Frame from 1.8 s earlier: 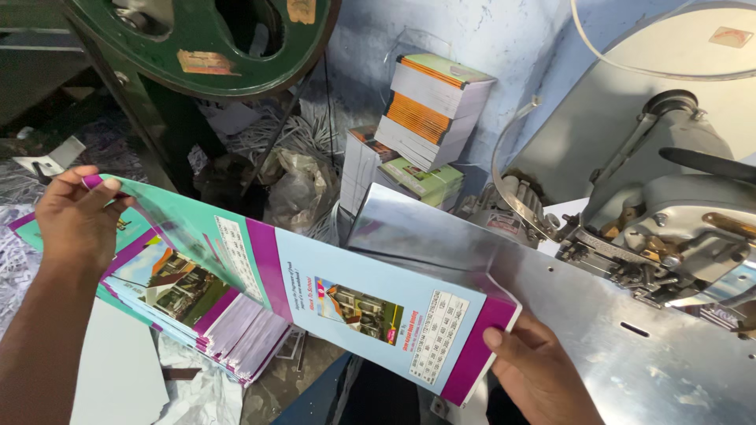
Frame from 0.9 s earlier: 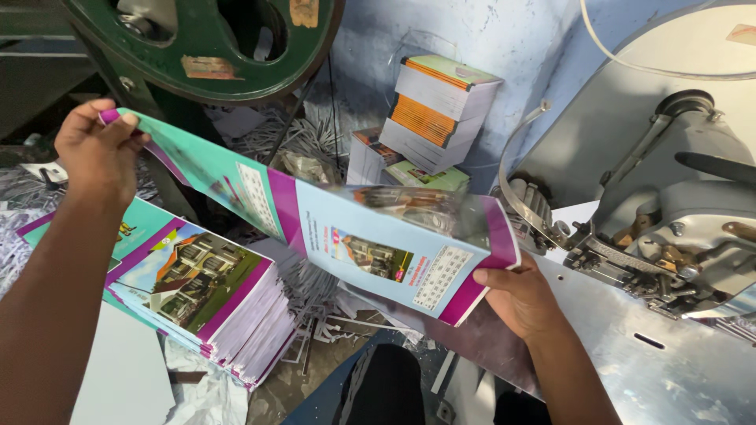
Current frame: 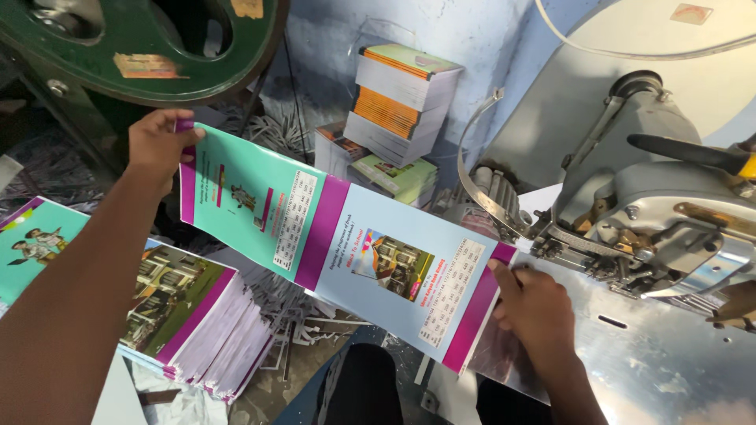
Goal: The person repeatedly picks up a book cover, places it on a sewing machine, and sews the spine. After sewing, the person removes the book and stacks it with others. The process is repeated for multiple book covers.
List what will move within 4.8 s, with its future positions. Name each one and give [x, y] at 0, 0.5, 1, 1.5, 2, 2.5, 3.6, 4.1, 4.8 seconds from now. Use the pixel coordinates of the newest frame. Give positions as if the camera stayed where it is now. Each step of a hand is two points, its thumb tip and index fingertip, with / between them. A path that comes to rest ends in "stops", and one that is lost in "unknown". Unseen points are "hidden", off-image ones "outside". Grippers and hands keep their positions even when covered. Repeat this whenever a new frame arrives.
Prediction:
teal, blue and purple covered booklet: [321, 234] [366, 255] [406, 272] [430, 280] [436, 281] [437, 283] [477, 299] [487, 302] [507, 309]
left hand: [202, 135]/[192, 119] [254, 160]/[251, 150] [290, 175]/[288, 167] [310, 181]/[307, 171] [316, 184]/[313, 173] [315, 183]/[312, 173] [349, 199]/[344, 178] [359, 202]/[353, 180] [373, 206]/[367, 186]
right hand: [493, 269]/[498, 298] [550, 288]/[556, 317] [598, 304]/[621, 323] [624, 318]/[644, 289] [631, 319]/[652, 286] [637, 321]/[657, 288] [636, 321]/[666, 294] [649, 322]/[684, 315] [615, 309]/[640, 278]

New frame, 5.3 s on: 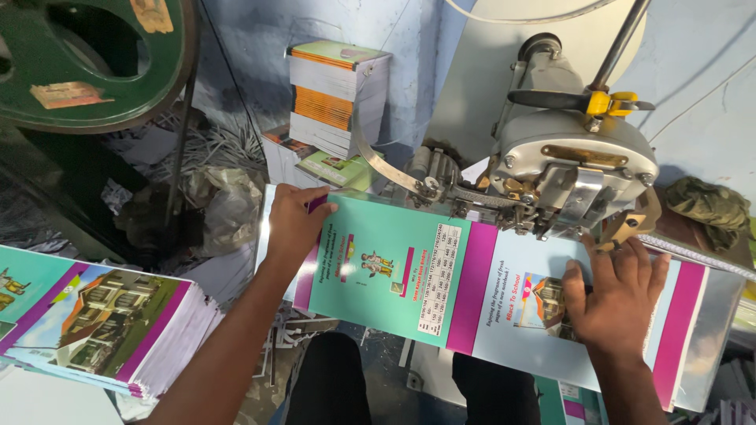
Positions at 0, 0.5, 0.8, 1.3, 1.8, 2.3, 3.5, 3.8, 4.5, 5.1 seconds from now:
teal, blue and purple covered booklet: [472, 288] [482, 291] [482, 293] [514, 302] [549, 308] [558, 308] [597, 318] [616, 322] [631, 325] [684, 329]
left hand: [333, 208]/[325, 188] [340, 210]/[334, 190] [341, 211]/[334, 190] [369, 217]/[351, 206] [388, 235]/[385, 215] [391, 237]/[389, 218] [429, 251]/[437, 238] [444, 256]/[453, 242] [457, 258]/[465, 243] [488, 274]/[486, 246]
right hand: [570, 271]/[588, 242] [582, 273]/[608, 252] [584, 274]/[610, 261] [540, 267]/[564, 235] [574, 275]/[599, 243] [582, 274]/[612, 258] [552, 272]/[573, 237] [568, 276]/[594, 245] [583, 273]/[614, 253] [563, 274]/[577, 236]

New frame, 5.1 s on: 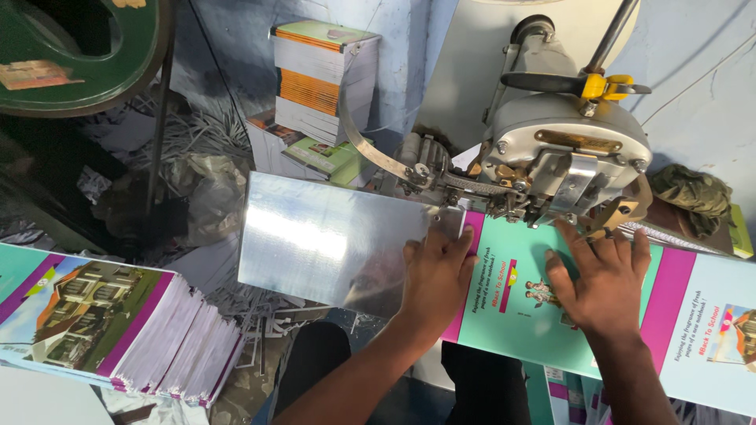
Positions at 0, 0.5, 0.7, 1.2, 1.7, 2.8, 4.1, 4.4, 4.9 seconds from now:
teal, blue and purple covered booklet: [665, 312] [685, 316] [692, 316] [692, 321] [695, 329] outside outside outside outside
left hand: [474, 261]/[473, 233] [488, 274]/[487, 241] [491, 279]/[491, 242] [491, 277]/[491, 241] [491, 283]/[495, 241] [563, 309]/[558, 324] outside [718, 421]/[717, 417] [669, 402]/[662, 399]
right hand: [549, 260]/[562, 221] [567, 262]/[581, 226] [572, 265]/[585, 227] [581, 266]/[592, 229] [701, 316]/[669, 244] outside outside outside outside

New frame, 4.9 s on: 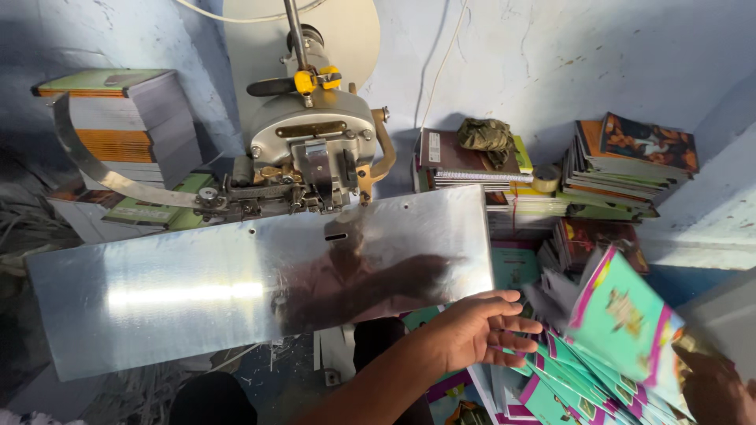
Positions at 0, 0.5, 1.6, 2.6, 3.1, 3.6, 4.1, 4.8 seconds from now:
teal, blue and purple covered booklet: [626, 321] [605, 328] [605, 328] hidden hidden hidden hidden hidden
left hand: [513, 303]/[513, 303] [491, 290]/[493, 293] [315, 280]/[302, 250] [174, 339]/[157, 316] outside outside outside outside
right hand: [675, 367]/[672, 339] [646, 337]/[652, 339] [407, 250]/[400, 225] [202, 281]/[185, 261] [180, 290]/[166, 268] [184, 291]/[171, 268] [186, 296]/[175, 273] outside/[57, 399]

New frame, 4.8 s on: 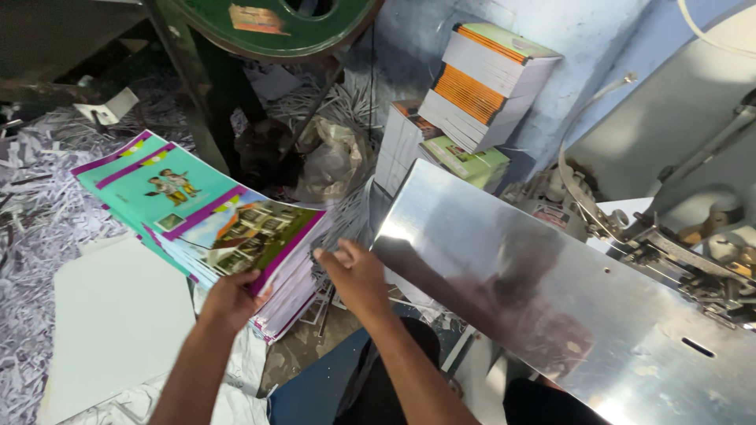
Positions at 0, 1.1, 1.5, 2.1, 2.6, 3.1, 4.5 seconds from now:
teal, blue and purple covered booklet: [206, 213] [313, 223] [325, 224] [328, 230] [334, 232] [351, 219] [390, 227]
left hand: [254, 272]/[256, 266] [346, 229]/[332, 199] [375, 210]/[382, 171] [367, 207]/[373, 189] [374, 208]/[379, 193] [397, 207]/[399, 191] [246, 126]/[241, 140]
right hand: [318, 252]/[339, 241] [399, 256]/[400, 242] [419, 259]/[417, 246] [423, 264]/[420, 254] [433, 260]/[452, 223] [444, 277]/[440, 278] [546, 304]/[535, 295]

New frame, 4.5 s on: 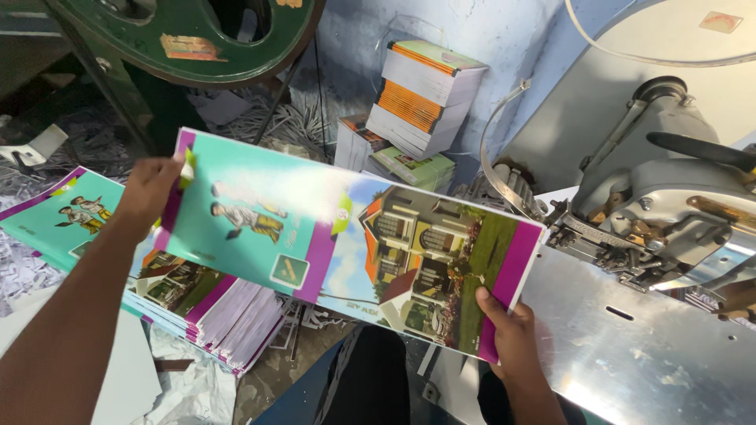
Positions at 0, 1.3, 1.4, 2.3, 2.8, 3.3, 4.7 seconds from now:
teal, blue and purple covered booklet: [328, 238] [285, 223] [282, 231] [245, 211] [278, 194] [341, 207] [433, 259]
left hand: [180, 156]/[178, 171] [100, 137]/[88, 126] [103, 140]/[91, 130] [57, 124]/[41, 116] [106, 84]/[92, 76] [226, 92]/[217, 85] [327, 154]/[323, 152]
right hand: [484, 292]/[475, 286] [524, 259]/[498, 277] [509, 271]/[495, 276] [467, 281]/[452, 269] [481, 253]/[462, 233] [514, 248]/[504, 260] [624, 298]/[641, 282]

